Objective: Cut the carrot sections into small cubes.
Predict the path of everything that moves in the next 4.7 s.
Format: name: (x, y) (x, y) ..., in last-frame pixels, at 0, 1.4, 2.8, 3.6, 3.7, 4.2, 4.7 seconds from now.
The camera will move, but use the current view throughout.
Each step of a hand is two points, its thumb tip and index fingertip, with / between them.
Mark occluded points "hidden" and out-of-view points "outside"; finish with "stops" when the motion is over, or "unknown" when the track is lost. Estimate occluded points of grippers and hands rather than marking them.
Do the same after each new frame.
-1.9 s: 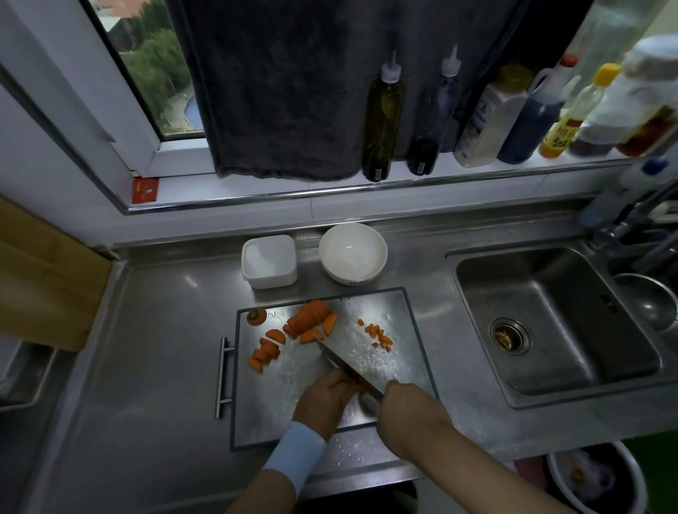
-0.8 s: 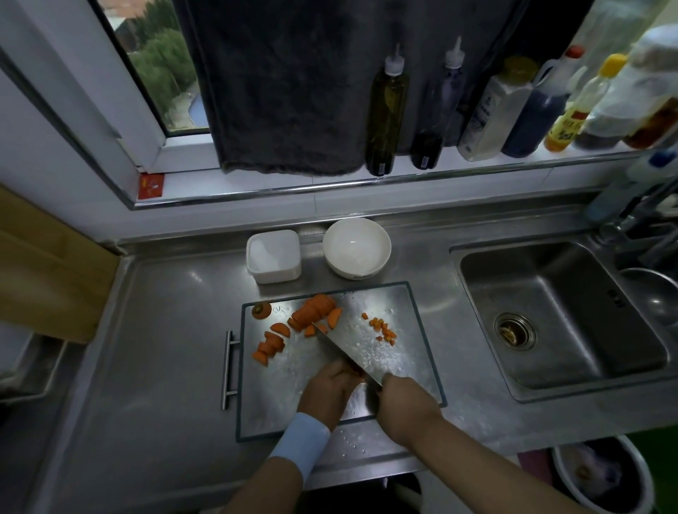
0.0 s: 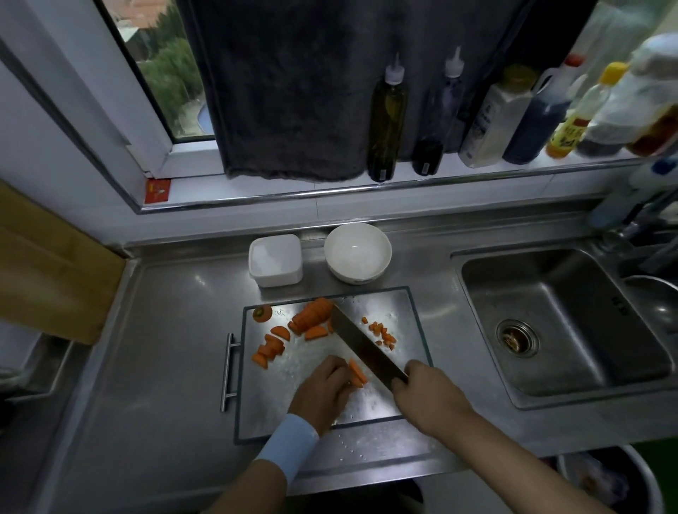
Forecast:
steel cleaver: (370, 351) (351, 367) (343, 369) (338, 372) (334, 369) (337, 370) (337, 377)
carrot strips and cubes: (356, 374) (342, 374) stops
left hand: (356, 387)/(355, 381) (342, 388)/(342, 388) (338, 391)/(340, 387) stops
right hand: (394, 375)/(401, 385) (375, 385)/(384, 394) (377, 397)/(379, 403) (380, 407)/(375, 401) (374, 403)/(371, 396) (372, 401)/(375, 403) (377, 409)/(374, 407)

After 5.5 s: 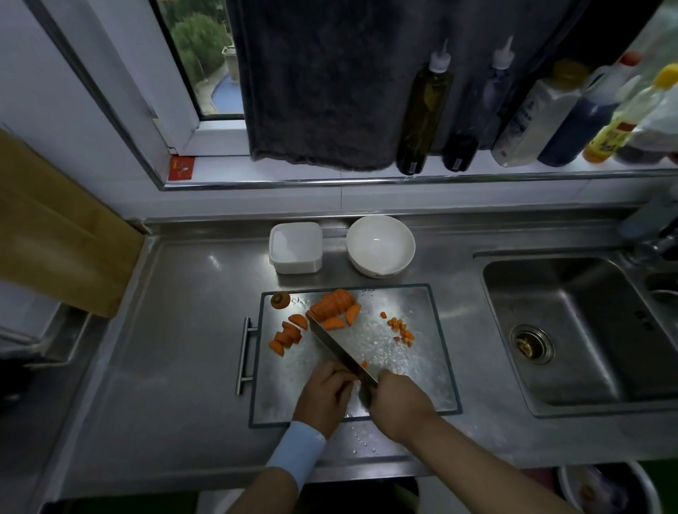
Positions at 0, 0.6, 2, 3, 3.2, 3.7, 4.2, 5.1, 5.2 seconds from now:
carrot strips and cubes: (360, 369) (356, 369) (357, 385) (362, 378) stops
right hand: (370, 394)/(376, 396) (387, 401)/(387, 403) (382, 392)/(392, 399) (390, 393)/(389, 391) (388, 392)/(385, 388) (377, 390)/(380, 389) (393, 387)/(394, 393) (392, 392)/(388, 389) (390, 395)/(387, 390)

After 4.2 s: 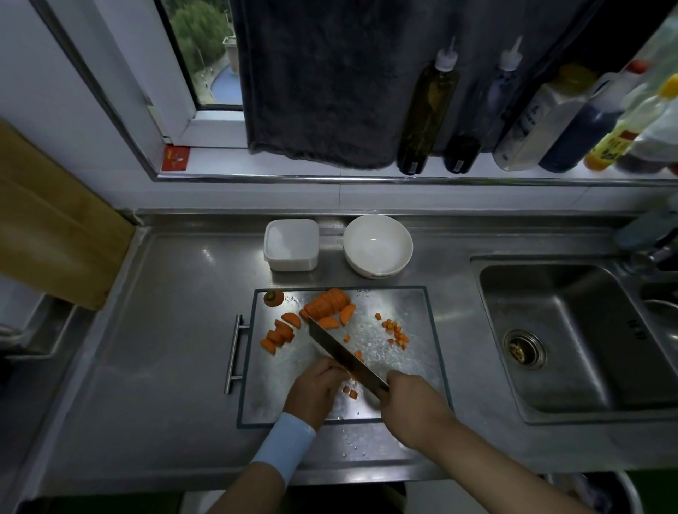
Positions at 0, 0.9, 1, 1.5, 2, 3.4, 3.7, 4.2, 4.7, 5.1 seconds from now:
steel cleaver: (351, 361) (346, 362) (345, 362) (343, 359) (366, 355) (405, 315) (413, 316) (415, 322) (392, 361) (393, 363)
carrot strips and cubes: (353, 380) (355, 377) (354, 376) (353, 375) (363, 373) (393, 368) (391, 359) (388, 354) (389, 342) (398, 341)
left hand: (342, 392)/(347, 382) (344, 388)/(348, 383) (343, 388)/(347, 383) (343, 380)/(347, 377) (312, 351)/(317, 342) (399, 339)/(390, 330) (396, 329)/(392, 330) (373, 329)/(372, 316) (377, 330)/(388, 328) (369, 333)/(390, 341)
right hand: (386, 390)/(387, 398) (385, 396)/(381, 393) (383, 399)/(380, 394) (372, 391)/(375, 393) (391, 378)/(399, 385) (421, 349)/(417, 352) (435, 344)/(428, 351) (437, 345)/(438, 354) (436, 367)/(427, 345) (432, 366)/(421, 346)

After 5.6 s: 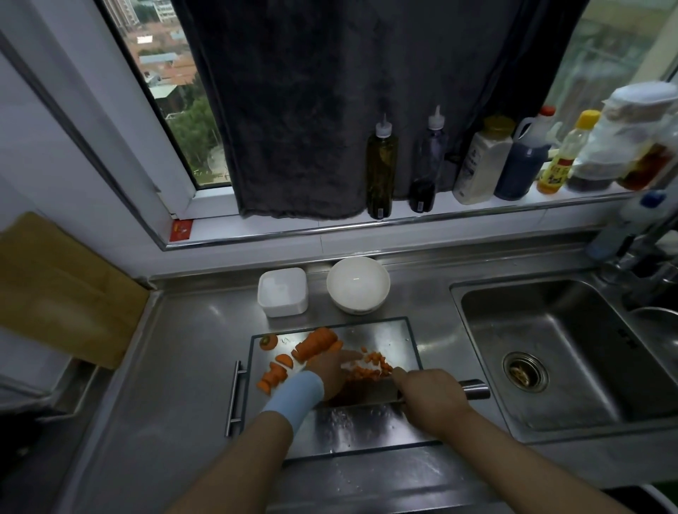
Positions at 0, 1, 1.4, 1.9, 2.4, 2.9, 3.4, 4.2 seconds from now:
steel cleaver: (368, 392) (334, 407) (376, 385) (385, 378) (384, 349) (363, 368) (356, 377) (350, 381)
carrot strips and cubes: (366, 372) (359, 381) (372, 366) (377, 358) stops
half-moon carrot slice: (336, 347) (336, 347) (336, 347) (336, 347) (339, 350) (329, 400) stops
half-moon carrot slice: (314, 361) (314, 361) (314, 361) (322, 357) (318, 363) (313, 370) (306, 385) (324, 394)
left hand: (347, 372)/(358, 348) (263, 369)/(277, 352) (312, 375)/(318, 371) (323, 345)/(325, 347) (342, 350)/(342, 344) (315, 367)/(319, 366) (306, 383)/(307, 382) (316, 404)/(322, 395)
right hand: (404, 392)/(394, 372) (360, 421)/(368, 423) (401, 405)/(412, 413) (409, 395)/(424, 400) (405, 371)/(415, 379) (386, 387)/(395, 391) (377, 396)/(387, 403) (371, 405)/(380, 415)

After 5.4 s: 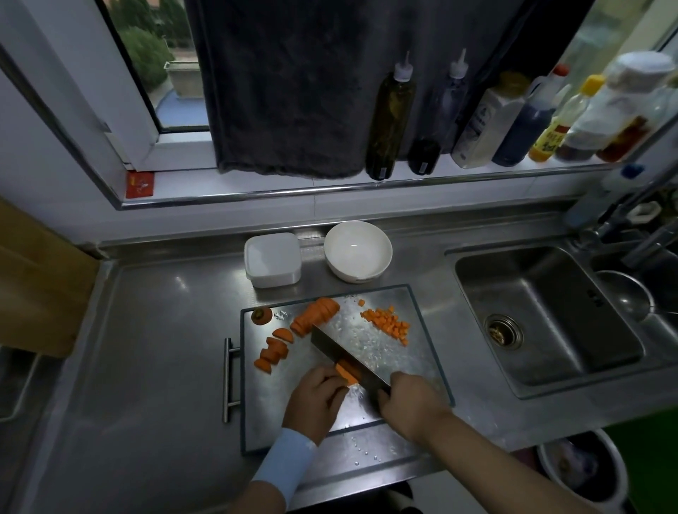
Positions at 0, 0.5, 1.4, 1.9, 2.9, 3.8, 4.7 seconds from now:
steel cleaver: (354, 365) (345, 369) (338, 363) (342, 365) (337, 358) (338, 359) (367, 346)
left hand: (344, 390)/(348, 383) (341, 392)/(348, 382) (338, 392)/(348, 375) (335, 396)/(349, 376) (335, 385)/(345, 378) (333, 382)/(341, 375) (339, 369)/(347, 367)
right hand: (377, 385)/(389, 393) (380, 390)/(378, 388) (373, 388)/(378, 384) (375, 393)/(386, 397) (369, 390)/(370, 389) (368, 391)/(370, 391) (387, 367)/(396, 375)

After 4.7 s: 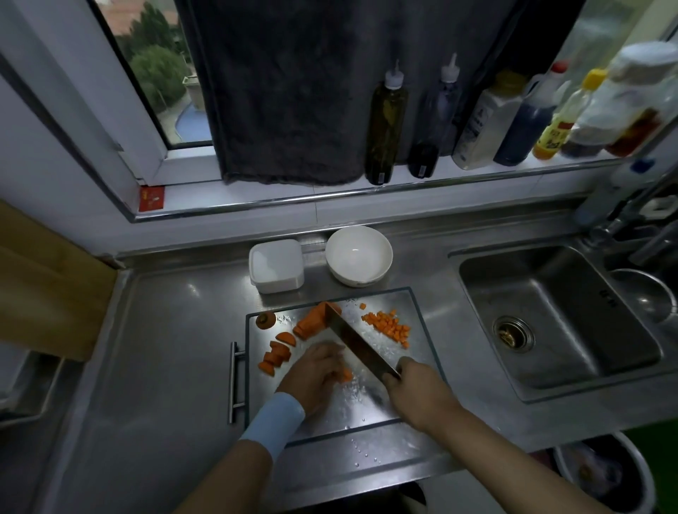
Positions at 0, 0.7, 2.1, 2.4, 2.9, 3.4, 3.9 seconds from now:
steel cleaver: (364, 349) (359, 361) (353, 373) (347, 371) (339, 370) (355, 382) (328, 366)
half-moon carrot slice: (340, 377) (348, 387) (352, 384) (352, 384) (352, 385) (353, 384) hidden
left hand: (339, 371)/(347, 370) (351, 393)/(349, 391) (355, 389)/(355, 396) (352, 396)/(354, 396) (354, 396)/(355, 395) (357, 393)/(358, 388) (352, 392)/(353, 392)
right hand: (384, 369)/(393, 377) (385, 379)/(400, 390) (393, 392)/(390, 393) (387, 394)/(383, 395) (379, 389)/(377, 390) (404, 405)/(399, 405) (370, 390)/(364, 389)

